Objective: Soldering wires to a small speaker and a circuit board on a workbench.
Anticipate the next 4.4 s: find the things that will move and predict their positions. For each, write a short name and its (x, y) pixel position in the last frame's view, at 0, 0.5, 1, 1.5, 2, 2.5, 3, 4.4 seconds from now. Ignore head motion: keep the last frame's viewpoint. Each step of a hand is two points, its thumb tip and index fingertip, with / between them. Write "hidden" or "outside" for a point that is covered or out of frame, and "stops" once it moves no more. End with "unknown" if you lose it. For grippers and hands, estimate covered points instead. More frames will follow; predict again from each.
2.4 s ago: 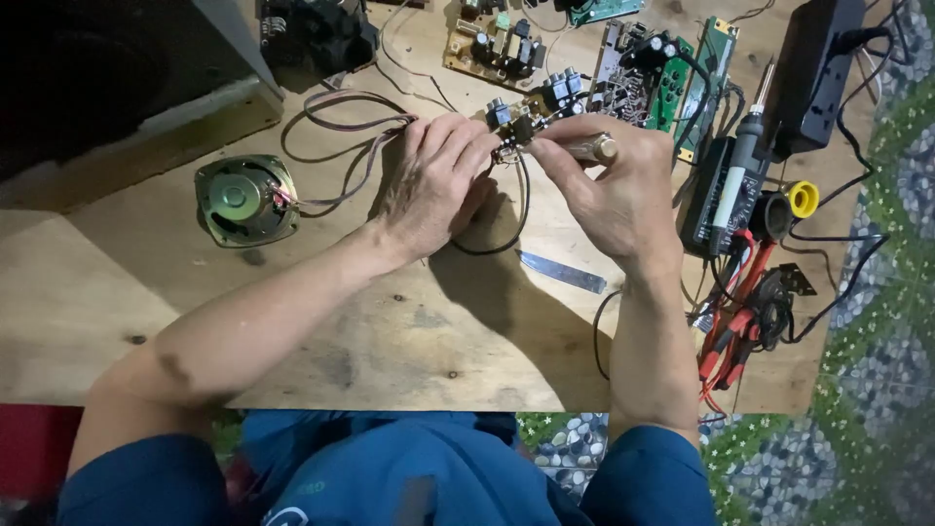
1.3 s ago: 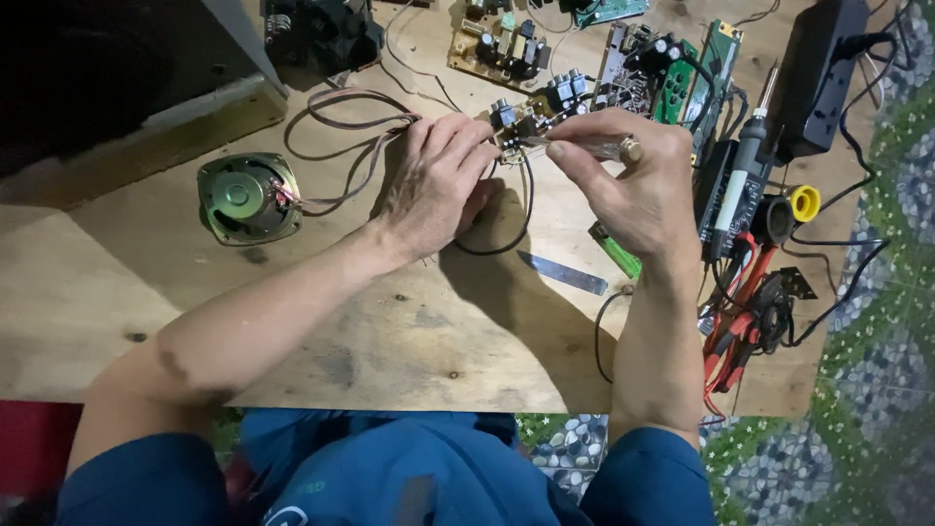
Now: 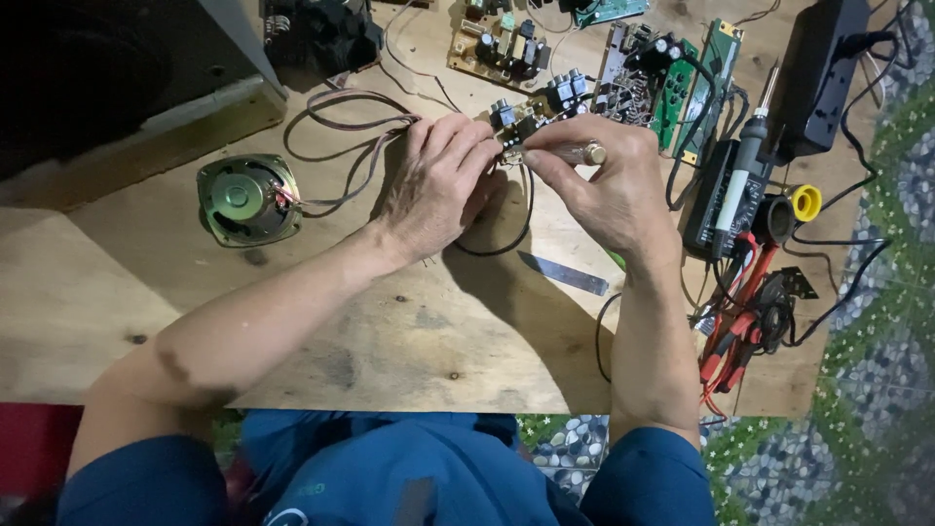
clear-handled tester screwdriver: (560, 152) (560, 152) (585, 146) (558, 151) (561, 153) (581, 153) (559, 154) (569, 155)
right hand: (529, 151)/(524, 141) (526, 148)/(523, 140) (547, 141)/(546, 132) (527, 150)/(523, 140) (529, 149)/(523, 143) (547, 146)/(539, 140) (528, 151)/(521, 146) (536, 153)/(529, 147)

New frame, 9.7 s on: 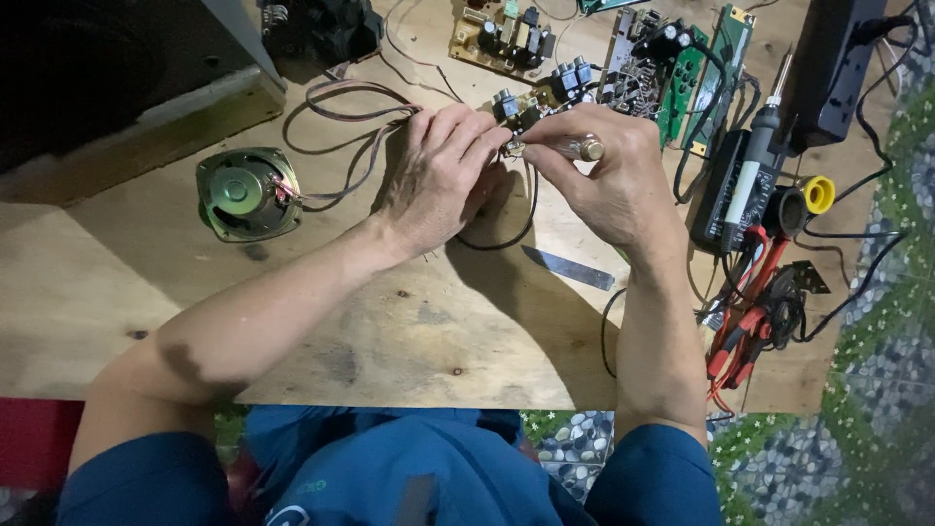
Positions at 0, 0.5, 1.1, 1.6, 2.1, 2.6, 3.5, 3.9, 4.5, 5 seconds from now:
left hand: (495, 172)/(505, 136) (495, 172)/(506, 136) (497, 171)/(506, 136) (493, 175)/(504, 137) (493, 170)/(510, 138) (467, 166)/(509, 126) (491, 159)/(504, 124) (485, 156)/(502, 131) (478, 154)/(505, 125) (498, 158)/(504, 125)
right hand: (529, 142)/(520, 137) (535, 137)/(527, 131) (530, 143)/(521, 138) (538, 142)/(532, 138) (537, 136)/(530, 133) (532, 135)/(532, 135) (534, 140)/(532, 138) (533, 140)/(533, 140) (536, 141)/(533, 142) (541, 137)/(540, 134)

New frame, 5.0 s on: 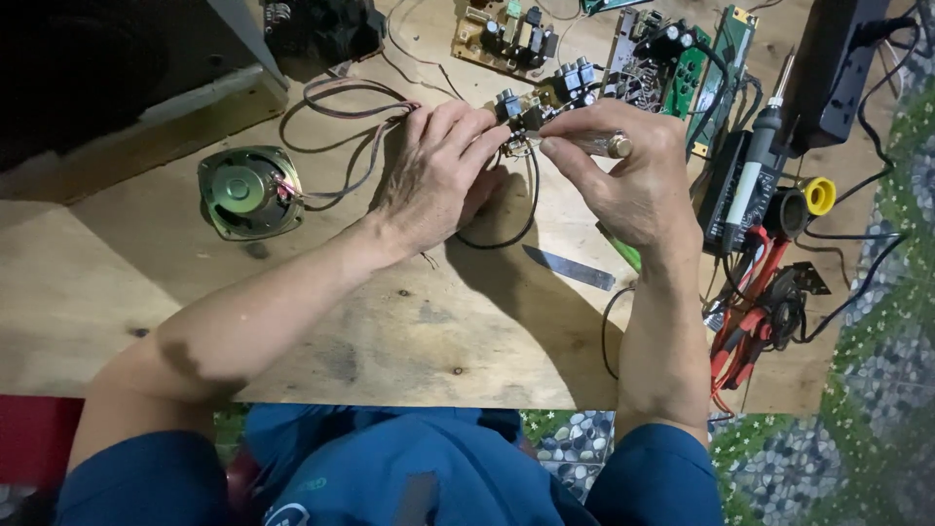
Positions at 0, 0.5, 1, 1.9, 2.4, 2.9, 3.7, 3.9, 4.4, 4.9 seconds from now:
clear-handled tester screwdriver: (577, 140) (578, 139) (583, 138) (575, 144) (578, 141) (593, 129) (565, 191) (557, 193) (561, 204) (562, 204)
left hand: (500, 158)/(506, 125) (483, 156)/(505, 125) (488, 153)/(509, 126) (491, 154)/(508, 126) (483, 151)/(509, 126) (481, 154)/(497, 127) (493, 175)/(498, 132) stops
right hand: (544, 137)/(543, 134) (543, 135)/(542, 136) (550, 132)/(550, 132) (538, 138)/(538, 138) (541, 135)/(539, 136) (553, 126)/(559, 117) (548, 179)/(542, 173) (536, 191)/(531, 179) (540, 201)/(536, 185) (540, 199)/(535, 184)

